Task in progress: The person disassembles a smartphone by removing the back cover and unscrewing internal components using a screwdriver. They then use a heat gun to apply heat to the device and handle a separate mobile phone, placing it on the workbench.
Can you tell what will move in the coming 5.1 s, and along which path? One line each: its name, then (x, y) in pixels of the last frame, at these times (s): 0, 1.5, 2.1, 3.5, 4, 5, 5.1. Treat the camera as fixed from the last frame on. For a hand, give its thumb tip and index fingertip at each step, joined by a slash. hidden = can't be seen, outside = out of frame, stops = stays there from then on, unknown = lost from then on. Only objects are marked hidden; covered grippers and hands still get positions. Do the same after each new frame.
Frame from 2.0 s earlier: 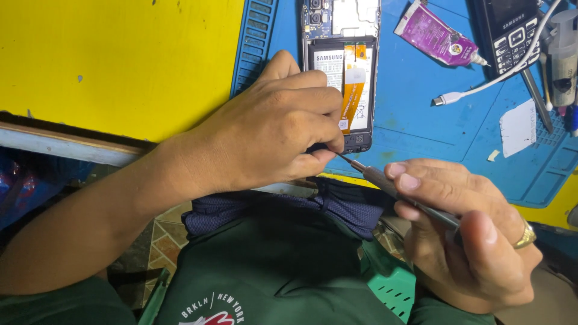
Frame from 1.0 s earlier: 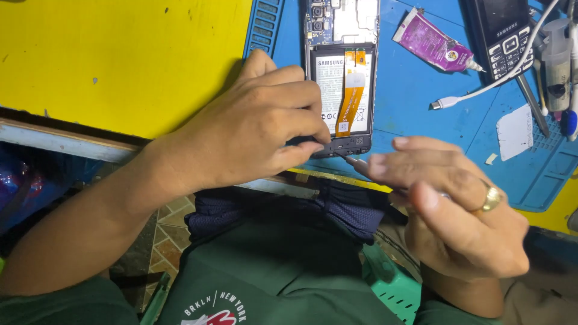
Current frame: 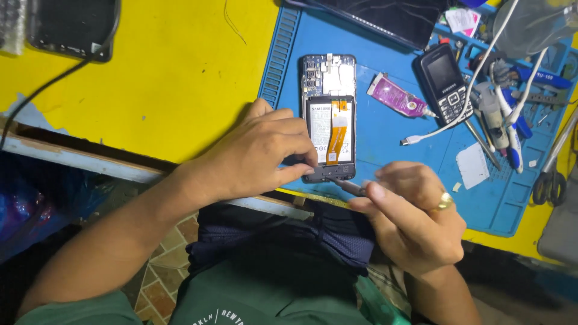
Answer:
silver precision screwdriver: (359, 190) (353, 193) (371, 225) (382, 217) (375, 213) (384, 211) (412, 202)
left hand: (310, 172)/(307, 168) (307, 170)/(302, 166) (310, 168)/(303, 163) (305, 162)/(296, 164) (307, 163)/(298, 164) (312, 164)/(301, 161) (311, 164)/(305, 160)
right hand: (361, 200)/(377, 184) (350, 204)/(357, 191) (387, 244)/(352, 211) (365, 220)/(378, 198) (372, 213)/(350, 192) (356, 200)/(357, 188) (404, 191)/(407, 194)

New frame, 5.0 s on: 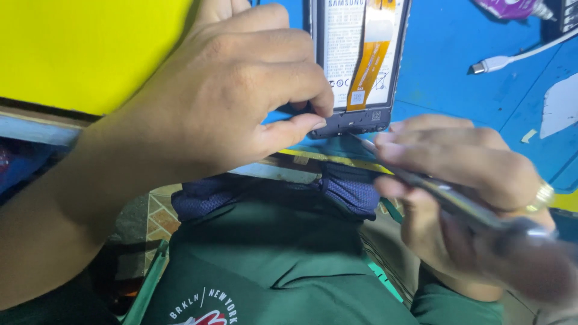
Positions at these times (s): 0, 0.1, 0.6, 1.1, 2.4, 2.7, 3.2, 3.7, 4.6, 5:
opened Samsung smartphone: (358, 36) (361, 35) (356, 16) (381, 17) outside (504, 35) (420, 90) (376, 136) (367, 112) (361, 114)
silver precision screwdriver: (438, 191) (487, 179) outside outside outside stops
left hand: (328, 116)/(310, 112) (327, 116)/(317, 111) (332, 152)/(325, 121) (428, 86)/outside (488, 74)/outside (429, 149)/outside (409, 149)/(391, 12) (393, 80)/(390, 68) unknown
right hand: (402, 183)/(402, 158) (500, 179)/(483, 169) outside outside outside outside (484, 62)/(473, 7) (426, 81)/(406, 58) (385, 156)/(385, 90) (382, 178)/(414, 94)

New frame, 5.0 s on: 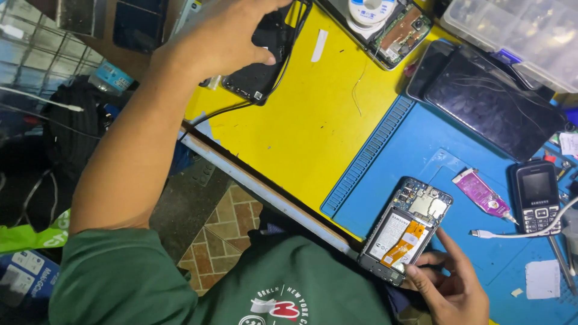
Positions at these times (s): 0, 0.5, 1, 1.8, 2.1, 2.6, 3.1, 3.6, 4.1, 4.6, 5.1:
opened Samsung smartphone: (406, 231) (401, 229) (403, 219) (414, 213) (408, 211) (413, 213) (413, 215) (409, 217) (408, 216) (399, 215) (399, 214)
dark gray camera and motherboard cover: hidden (264, 38) (434, 177) (470, 195) (438, 189) (472, 187) (488, 205) (494, 214) (483, 211) (424, 187) (423, 183)
left hand: (274, 61)/(290, 7) (258, 17)/(247, 15) (418, 172)/(427, 160) (413, 205)/(413, 205) (394, 182)/(396, 182) (423, 196)/(411, 200) (420, 187)/(415, 196) (415, 204)/(421, 193) (417, 203)/(427, 192) (403, 174)/(403, 176) (397, 190)/(409, 173)
right hand: (410, 274)/(440, 232) (403, 280)/(431, 236) (421, 215)/(441, 192) (461, 224)/(477, 210) (437, 220)/(446, 200) (464, 215)/(483, 202) (478, 230)/(499, 225) (484, 240)/(507, 234) (474, 236)/(495, 229) (424, 216)/(433, 199) (424, 218)/(429, 199)

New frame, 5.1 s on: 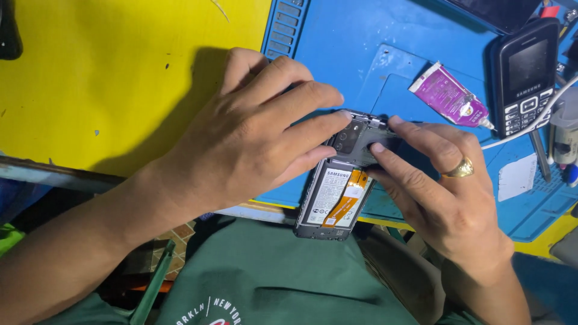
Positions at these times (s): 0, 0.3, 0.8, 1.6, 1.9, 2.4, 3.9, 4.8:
opened Samsung smartphone: (341, 175) (344, 174) (346, 173) (347, 171) (352, 170) (358, 174) (354, 180) (353, 185)
dark gray camera and motherboard cover: (362, 140) (364, 139) (367, 140) (369, 139) (371, 140) (380, 142) (378, 144) (374, 146)
left hand: (331, 142)/(340, 117) (335, 136)/(341, 113) (344, 115)/(344, 116) (348, 107)/(336, 124) (351, 111)/(331, 126) (361, 151)/(361, 138) (350, 164)/(367, 141) (335, 143)/(354, 133)
right hand: (377, 170)/(378, 145) (379, 169)/(381, 142) (384, 167)/(380, 143) (381, 160)/(378, 144) (396, 151)/(396, 134) (417, 150)/(414, 133) (413, 123)/(409, 149) (565, 95)/(566, 96)

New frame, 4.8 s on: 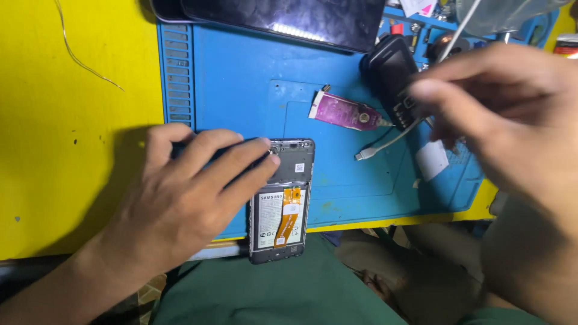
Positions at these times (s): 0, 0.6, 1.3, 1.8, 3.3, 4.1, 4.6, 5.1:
opened Samsung smartphone: (282, 200) (284, 205) (295, 213) (294, 212) outside (513, 168) outside outside
left hand: (254, 168)/(267, 156) (249, 171)/(275, 164) (276, 191)/(296, 171) (324, 205)/(313, 119) (570, 295)/outside (534, 222)/(518, 195) (571, 174)/outside outside
right hand: (416, 90)/(419, 91) (325, 183)/(312, 167) (348, 195)/(345, 181) (559, 152)/(574, 138) outside outside outside outside

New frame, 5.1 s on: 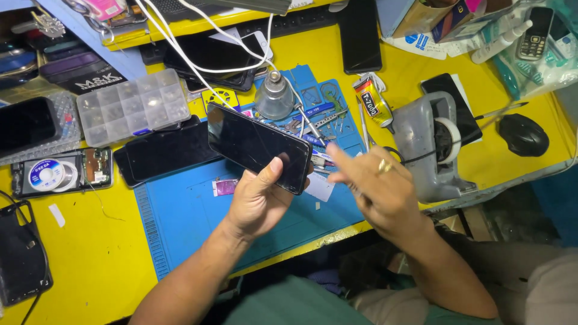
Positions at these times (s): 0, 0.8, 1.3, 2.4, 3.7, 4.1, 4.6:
opened Samsung smartphone: (259, 147) (255, 156) (247, 156) (243, 158) (362, 55) (349, 49) hidden
black charging cable: (470, 135) (445, 112) (439, 111) (447, 110) (491, 48) (472, 34) (468, 33)
left hand: (286, 158)/(291, 150) (260, 159)/(276, 158) (266, 162)/(279, 154) (283, 170)/(286, 159) (272, 216)/(284, 201) (237, 205)/(248, 199) (234, 204)/(245, 198)
right hand: (339, 170)/(331, 151) (314, 168)/(315, 153) (306, 170)/(305, 158) (311, 171)/(314, 163) (381, 83)/(374, 33) (363, 69)/(376, 40) (360, 71)/(382, 59)

